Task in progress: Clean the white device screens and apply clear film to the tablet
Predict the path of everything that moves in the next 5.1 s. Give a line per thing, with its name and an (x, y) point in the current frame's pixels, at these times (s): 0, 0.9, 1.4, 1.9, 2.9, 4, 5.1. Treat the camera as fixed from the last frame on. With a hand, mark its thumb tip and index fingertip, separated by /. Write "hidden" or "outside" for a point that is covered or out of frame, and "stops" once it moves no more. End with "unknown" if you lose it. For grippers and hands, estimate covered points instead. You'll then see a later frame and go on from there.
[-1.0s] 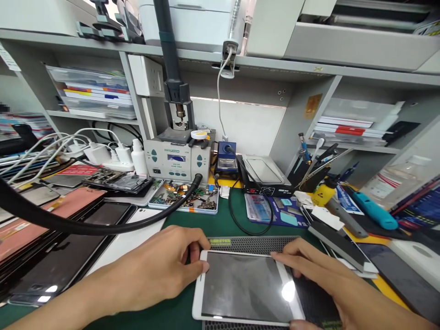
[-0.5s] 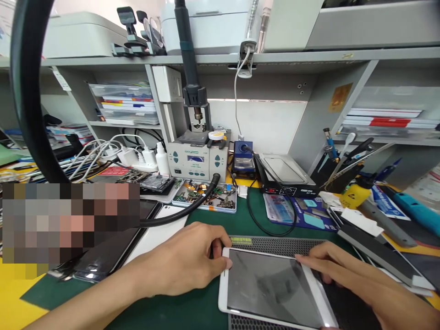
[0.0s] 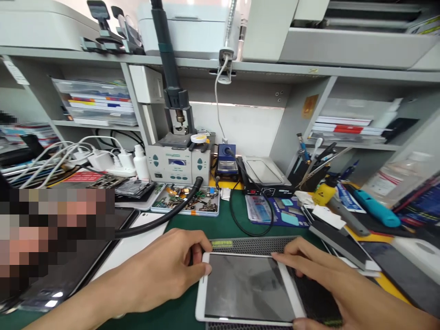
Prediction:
white smartphone: (249, 289) (248, 288) (247, 290) (253, 289) (255, 291) (254, 292) (262, 267)
left hand: (213, 262)/(207, 266) (214, 262)/(207, 267) (213, 264)/(207, 262) (214, 291)/(212, 261) (231, 287)/(214, 261) (230, 315)/(211, 265) (249, 264)/(231, 266)

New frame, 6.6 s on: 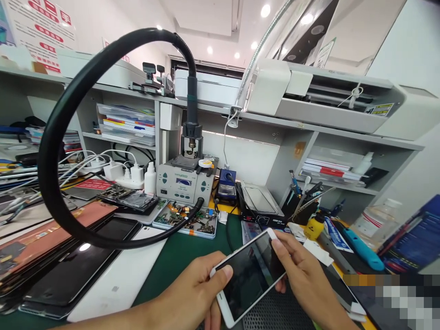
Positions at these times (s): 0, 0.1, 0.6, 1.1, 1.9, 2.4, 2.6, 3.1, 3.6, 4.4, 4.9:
white smartphone: (250, 276) (249, 277) (246, 271) (248, 271) (245, 268) (246, 267) (246, 268) (246, 269) (250, 279) (250, 288) (250, 288)
left hand: (240, 263)/(233, 283) (240, 262)/(233, 282) (237, 260)/(234, 279) (235, 254)/(232, 278) (232, 253)/(229, 276) (231, 253)/(228, 276) (229, 252)/(227, 276) (230, 255)/(225, 276) (236, 265)/(230, 291) (256, 306)/(233, 298) (256, 306)/(229, 298)
right hand: (273, 240)/(266, 230) (276, 240)/(267, 230) (244, 281)/(272, 229) (267, 250)/(267, 231) (244, 283)/(271, 227) (263, 262)/(273, 228) (267, 255)/(267, 229) (276, 245)/(270, 232) (259, 264)/(268, 231) (264, 250)/(266, 235) (274, 244)/(267, 234)

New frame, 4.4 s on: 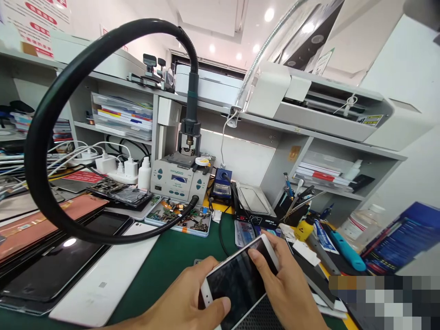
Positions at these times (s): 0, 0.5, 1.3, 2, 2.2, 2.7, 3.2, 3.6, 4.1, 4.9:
white smartphone: (241, 285) (240, 285) (245, 284) (242, 290) (244, 289) (239, 271) (238, 260) (237, 259) (238, 250) (235, 247)
left hand: (246, 302)/(224, 294) (246, 302)/(220, 294) (233, 319)/(231, 299) (241, 315)/(235, 300) (242, 308)/(229, 297) (232, 274)/(221, 271) (222, 249)/(222, 249) (219, 246)/(217, 252) (222, 246)/(216, 248) (221, 244)/(217, 246)
right hand: (255, 249)/(258, 234) (266, 243)/(259, 234) (236, 264)/(262, 231) (263, 244)/(262, 240) (269, 239)/(264, 243) (264, 244)/(261, 229) (268, 240)/(264, 233) (274, 237)/(262, 233) unknown

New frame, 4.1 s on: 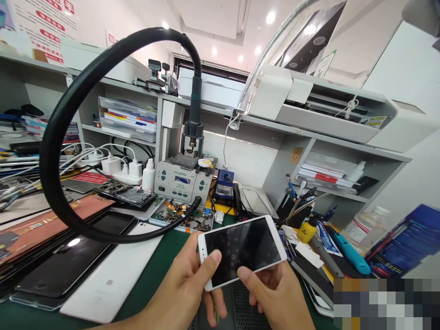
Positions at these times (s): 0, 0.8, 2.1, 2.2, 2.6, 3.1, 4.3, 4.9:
white smartphone: (241, 250) (238, 248) (242, 262) (243, 264) (241, 261) (243, 260) (246, 262) (238, 270)
left hand: (225, 246)/(219, 249) (224, 244)/(220, 246) (230, 259)/(223, 259) (231, 261)/(224, 262) (228, 257)/(224, 257) (231, 278)/(226, 245) (221, 237)/(221, 258) (224, 240)/(212, 258)

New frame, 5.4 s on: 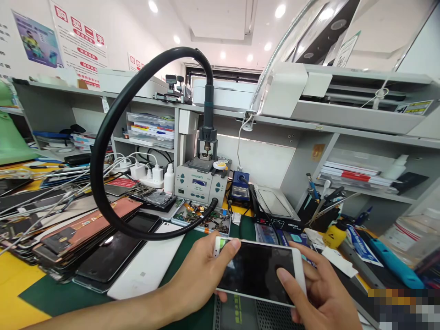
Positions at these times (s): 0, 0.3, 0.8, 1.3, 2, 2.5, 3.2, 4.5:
white smartphone: (260, 271) (259, 270) (259, 270) (259, 269) (252, 259) (247, 266) (261, 249) (255, 267)
left hand: (240, 239)/(230, 259) (234, 231)/(229, 262) (228, 226)/(231, 277) (240, 241)/(233, 260) (232, 232)/(226, 248) (226, 223)/(233, 243) (244, 211)/(282, 244) (239, 221)/(286, 275)

